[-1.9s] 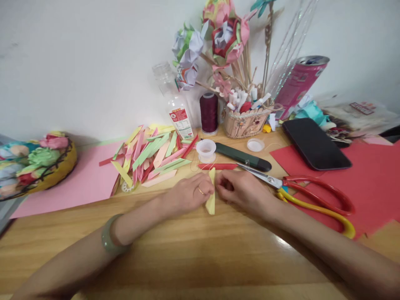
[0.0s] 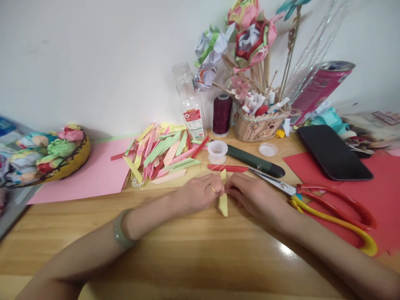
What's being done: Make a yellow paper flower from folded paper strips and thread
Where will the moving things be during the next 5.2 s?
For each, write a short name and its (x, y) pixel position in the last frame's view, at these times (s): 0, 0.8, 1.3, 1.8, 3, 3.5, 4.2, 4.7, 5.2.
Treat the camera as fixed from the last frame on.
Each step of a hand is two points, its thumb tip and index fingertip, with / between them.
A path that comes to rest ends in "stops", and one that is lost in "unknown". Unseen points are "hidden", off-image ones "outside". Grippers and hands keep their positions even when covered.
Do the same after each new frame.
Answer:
yellow folded paper strip bundle tied with thread: (223, 194) (225, 193) (234, 184) (225, 181) (216, 188) (215, 181) (215, 184) (221, 200) (223, 190)
left hand: (218, 189)/(219, 197) (209, 191)/(215, 189) (213, 192)/(218, 194) (235, 181)/(239, 176) (216, 161)/(223, 170) (219, 159)/(222, 167) (221, 164)/(224, 172) (232, 177)/(237, 179) (238, 181)/(239, 170)
right hand: (230, 189)/(229, 195) (236, 190)/(230, 194) (241, 199)/(240, 200) (232, 196)/(224, 182) (232, 204)/(230, 216) (313, 155)/(343, 149) (316, 151)/(346, 141) (219, 242)/(208, 175) (222, 209)/(216, 159)

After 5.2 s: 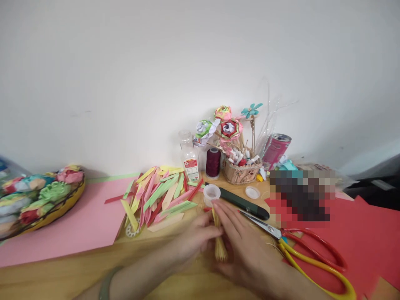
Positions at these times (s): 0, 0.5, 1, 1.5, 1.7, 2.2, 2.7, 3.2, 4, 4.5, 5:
yellow folded paper strip bundle tied with thread: (219, 236) (219, 234) (220, 238) (225, 238) (225, 238) (225, 211) (224, 212) (221, 221) (221, 223) stops
left hand: (231, 227)/(230, 216) (230, 227)/(232, 231) (231, 233)/(235, 237) (240, 247)/(241, 252) (240, 247)/(242, 255) (222, 228)/(222, 214) (217, 216)/(215, 210) (219, 222)/(219, 221) (226, 231)/(221, 217) (221, 229)/(219, 218) (229, 240)/(221, 218)
right hand: (219, 258)/(211, 205) (221, 261)/(220, 200) (220, 268)/(219, 201) (221, 225)/(214, 212) (221, 224)/(213, 211) (237, 206)/(233, 200) (232, 216)/(229, 209) (227, 225)/(217, 222) (223, 236)/(224, 196) (224, 245)/(220, 198) (226, 245)/(220, 199)

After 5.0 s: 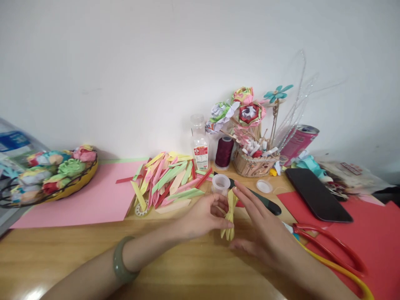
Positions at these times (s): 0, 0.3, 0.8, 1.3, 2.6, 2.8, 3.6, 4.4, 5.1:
yellow folded paper strip bundle tied with thread: (229, 215) (230, 213) (231, 213) (229, 212) (232, 212) (233, 208) (235, 212) stops
left hand: (240, 231)/(231, 208) (237, 224)/(231, 206) (243, 227)/(231, 208) (242, 224)/(226, 208) (228, 227)/(240, 195) (225, 220)/(230, 186) (224, 208)/(232, 206) (231, 199)/(232, 200) (235, 214)/(232, 220)
right hand: (234, 236)/(232, 189) (236, 231)/(233, 189) (237, 216)/(235, 202) (241, 212)/(235, 210) (241, 216)/(234, 217) (241, 215)/(235, 215) (243, 213)/(237, 213) (241, 214)/(236, 206) (244, 213)/(239, 205)

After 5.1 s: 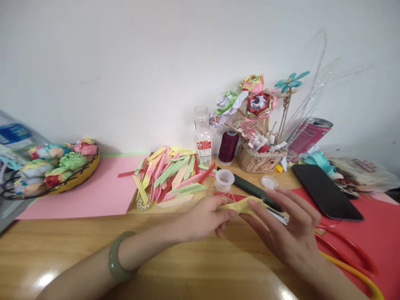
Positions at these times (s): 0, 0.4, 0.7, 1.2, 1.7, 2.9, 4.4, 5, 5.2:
yellow folded paper strip bundle tied with thread: (241, 206) (236, 216) (236, 213) (238, 203) (237, 203) (238, 205) (234, 214) (240, 203) (239, 202)
left hand: (240, 211)/(237, 216) (248, 230)/(240, 228) (240, 204)/(246, 226) (236, 207)/(233, 220) (235, 207)/(229, 223) (234, 204)/(232, 217) (230, 214)/(233, 220) (243, 206)/(237, 202) (250, 207)/(251, 200)
right hand: (250, 209)/(244, 201) (264, 223)/(240, 202) (255, 212)/(240, 197) (247, 216)/(239, 210) (242, 216)/(236, 213) (256, 209)/(256, 214) (240, 218)/(232, 218) (247, 206)/(243, 218) (243, 205)/(239, 218)

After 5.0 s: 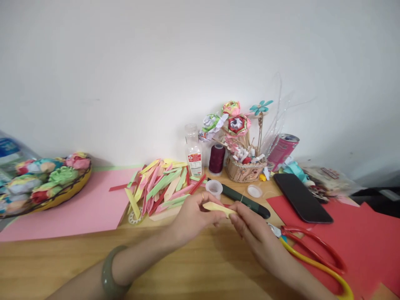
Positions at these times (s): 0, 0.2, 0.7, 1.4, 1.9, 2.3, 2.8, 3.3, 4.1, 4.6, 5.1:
yellow folded paper strip bundle tied with thread: (225, 210) (224, 209) (223, 215) (223, 213) (226, 217) (229, 221) (229, 232) (235, 217) (228, 211) stops
left hand: (227, 213)/(223, 210) (232, 213)/(234, 207) (230, 209)/(227, 214) (226, 208)/(225, 209) (211, 220)/(219, 220) (233, 219)/(229, 240) (232, 228)/(237, 246) (235, 227)/(239, 238) (229, 217)/(227, 232) (227, 218)/(228, 231) (230, 218)/(228, 232)
right hand: (231, 213)/(229, 225) (227, 212)/(225, 225) (226, 217)/(226, 228) (229, 217)/(232, 228) (228, 221)/(225, 224) (231, 220)/(219, 208) (231, 222)/(233, 230) (228, 221)/(232, 230) (270, 159)/(268, 164) (300, 90)/(299, 92) (295, 93)/(296, 94)

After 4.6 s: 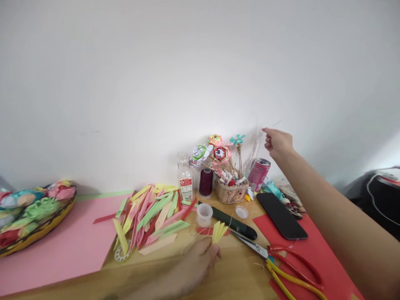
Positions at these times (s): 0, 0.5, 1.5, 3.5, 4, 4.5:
yellow folded paper strip bundle tied with thread: (217, 235) (218, 234) (217, 237) (246, 151) hidden hidden
silver pipe cleaner stem: (260, 142) (260, 145) hidden (274, 154) (282, 151) (371, 143)
left hand: (217, 241)/(218, 255) (220, 241)/(218, 257) (216, 244)/(217, 260) (254, 158)/(250, 158) unknown

